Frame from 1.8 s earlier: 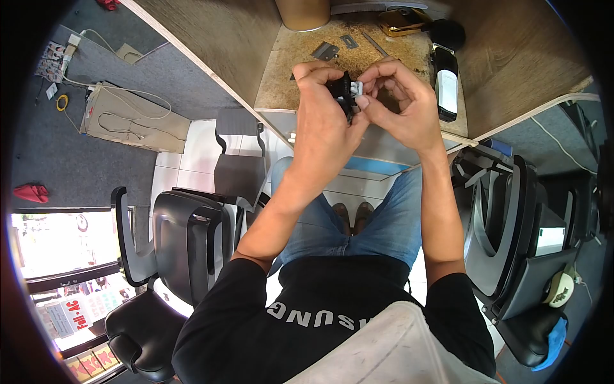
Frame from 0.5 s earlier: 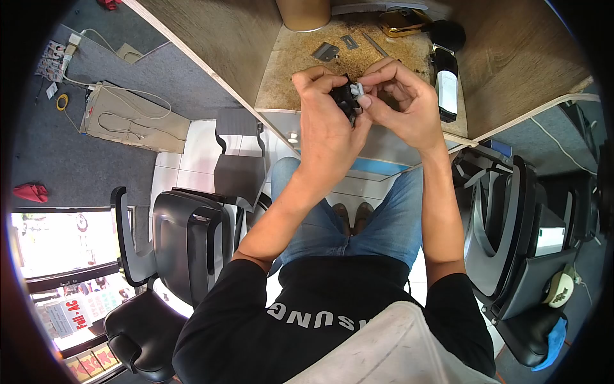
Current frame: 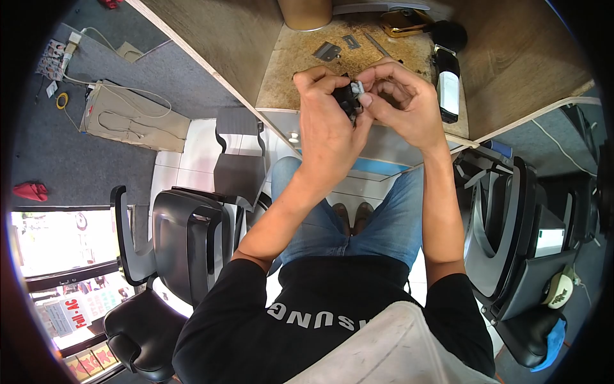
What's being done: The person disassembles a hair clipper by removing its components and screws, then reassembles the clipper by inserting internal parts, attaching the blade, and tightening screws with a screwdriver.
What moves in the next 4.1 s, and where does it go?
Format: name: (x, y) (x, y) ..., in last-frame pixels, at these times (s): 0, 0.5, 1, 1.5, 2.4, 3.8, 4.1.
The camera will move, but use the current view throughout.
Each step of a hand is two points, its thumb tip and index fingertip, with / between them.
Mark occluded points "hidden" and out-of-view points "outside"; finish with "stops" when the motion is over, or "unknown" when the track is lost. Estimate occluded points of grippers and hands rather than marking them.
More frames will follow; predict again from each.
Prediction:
black hair clipper: (345, 100) (347, 100) (344, 99) (332, 107) (337, 130) (338, 130) (332, 126)
small white plastic clipper part: (358, 88) (357, 89) (356, 89) (352, 88) (351, 89) hidden (347, 73)
left hand: (365, 101)/(339, 79) (365, 102)/(340, 79) (366, 104)/(338, 76) (366, 105)/(337, 68) (368, 109)/(346, 71) (348, 68)/(348, 71) (339, 62)/(342, 64)
right hand: (360, 101)/(359, 80) (362, 100)/(356, 82) (361, 100)/(358, 83) (361, 92)/(362, 85) (363, 88)/(359, 81) (362, 78)/(358, 79) (360, 81)/(357, 71)

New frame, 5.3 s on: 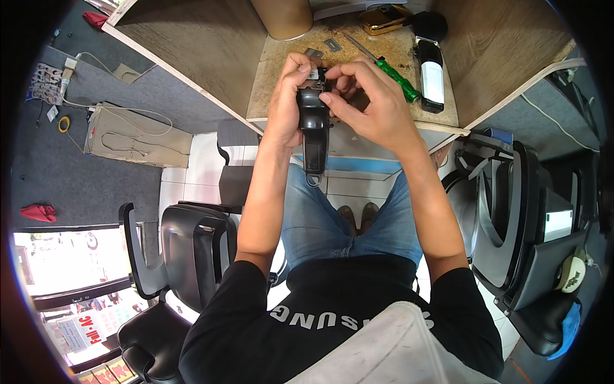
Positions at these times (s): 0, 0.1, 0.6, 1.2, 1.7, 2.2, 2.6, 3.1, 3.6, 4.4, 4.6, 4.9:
black hair clipper: (315, 125) (316, 125) (321, 127) (320, 125) (321, 125) (320, 125) (313, 123) (290, 126) (293, 126) (291, 116) stops
small white plastic clipper part: (314, 74) (316, 74) (319, 74) (323, 74) (322, 73) (310, 74) (300, 75) (286, 76) (288, 79) hidden hidden hidden
left hand: (305, 65)/(312, 68) (306, 67)/(311, 71) (315, 67)/(319, 69) (311, 66)/(314, 67) (311, 66)/(315, 67) (315, 69)/(318, 68) (307, 68)/(313, 63) (270, 78)/(295, 64) (275, 84)/(298, 67) (285, 65)/(292, 61) (287, 63)/(296, 62) (290, 62)/(307, 64)
right hand: (323, 99)/(335, 79) (325, 98)/(333, 77) (326, 94)/(331, 78) (329, 88)/(333, 69) (328, 80)/(331, 68) (329, 79)/(331, 70) (344, 61)/(338, 60) (344, 65)/(343, 64) (344, 65)/(342, 64) (390, 70)/(388, 63) (381, 72)/(377, 63) (373, 65)/(372, 56)

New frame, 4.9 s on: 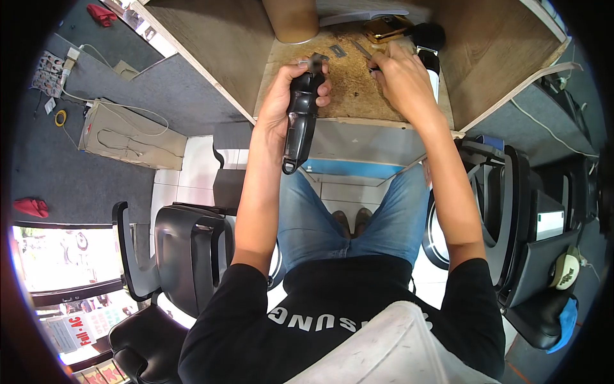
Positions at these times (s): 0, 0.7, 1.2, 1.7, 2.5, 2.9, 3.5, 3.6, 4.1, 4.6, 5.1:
black hair clipper: (301, 115) (302, 118) (304, 119) (303, 119) (305, 119) (305, 120) (314, 115) (318, 113) (322, 112) stops
small black clipper lever: (372, 69) (327, 75) (328, 74) (327, 75) (328, 74) (327, 74) (329, 74) (332, 73) (335, 71) (334, 72) hidden
left hand: (302, 63)/(317, 66) (306, 63)/(321, 70) (308, 64)/(320, 67) (309, 65)/(319, 66) (309, 65)/(322, 66) (310, 66)/(320, 65) (314, 68)/(316, 64) (317, 69)/(315, 62) (319, 66)/(320, 60) (317, 66)/(319, 62) (321, 70)/(320, 61)
right hand: (377, 70)/(377, 62) (338, 78)/(334, 72) (337, 78)/(335, 71) (337, 79)/(335, 72) (336, 77)/(337, 70) (337, 79)/(338, 72) (338, 78)/(344, 74) (340, 75)/(346, 72) (341, 73)/(345, 70) (339, 73)/(348, 70) (340, 70)/(348, 77)

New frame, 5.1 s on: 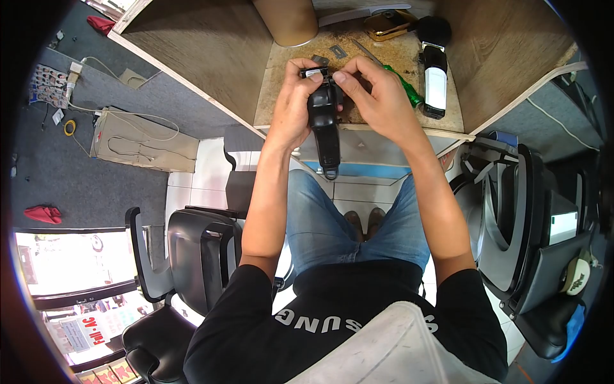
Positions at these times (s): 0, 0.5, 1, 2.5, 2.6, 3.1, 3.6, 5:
small white plastic clipper part: (314, 73) (314, 74) (311, 76) (310, 77) (310, 77) (309, 75) (310, 77) (301, 74)
right hand: (336, 75)/(346, 81) (334, 77)/(343, 92) (330, 87)/(339, 90) (332, 89)/(338, 94) (332, 89)/(337, 90) (336, 87)/(335, 85) (333, 82)/(341, 81) (399, 76)/(408, 72)

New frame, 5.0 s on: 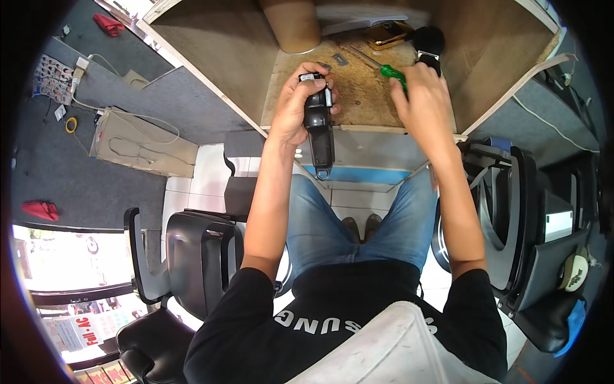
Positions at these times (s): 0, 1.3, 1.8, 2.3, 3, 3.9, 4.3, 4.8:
green-handled screwdriver: (386, 70) (403, 102) (404, 97) (401, 98) (402, 101) (403, 106) (401, 102) (402, 108)
right hand: (397, 82)/(404, 78) (426, 117)/(421, 95) (426, 114)/(434, 96) (428, 101)/(434, 84) (445, 106)/(442, 108) (443, 114)/(449, 118) (442, 110)/(448, 117) (439, 116)/(448, 121)

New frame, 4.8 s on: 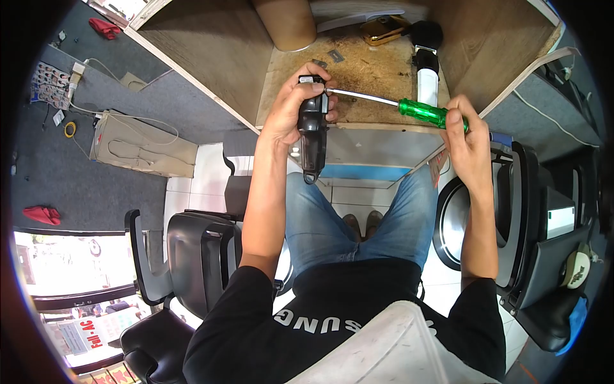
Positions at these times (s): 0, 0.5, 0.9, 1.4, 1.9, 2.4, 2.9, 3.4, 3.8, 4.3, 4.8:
left hand: (321, 86)/(325, 77) (320, 85)/(325, 77) (334, 104)/(327, 78) (334, 108)/(327, 80) (334, 111)/(328, 77) (337, 115)/(332, 81) (338, 116)/(332, 81) unknown
right hand: (437, 112)/(447, 117) (425, 121)/(444, 112) (431, 120)/(446, 110) (422, 118)/(438, 107) (422, 120)/(431, 112) (422, 118)/(437, 115) (421, 111)/(439, 98) (418, 116)/(439, 104) (418, 113)/(438, 102) (415, 116)/(433, 105) (406, 123)/(420, 111)

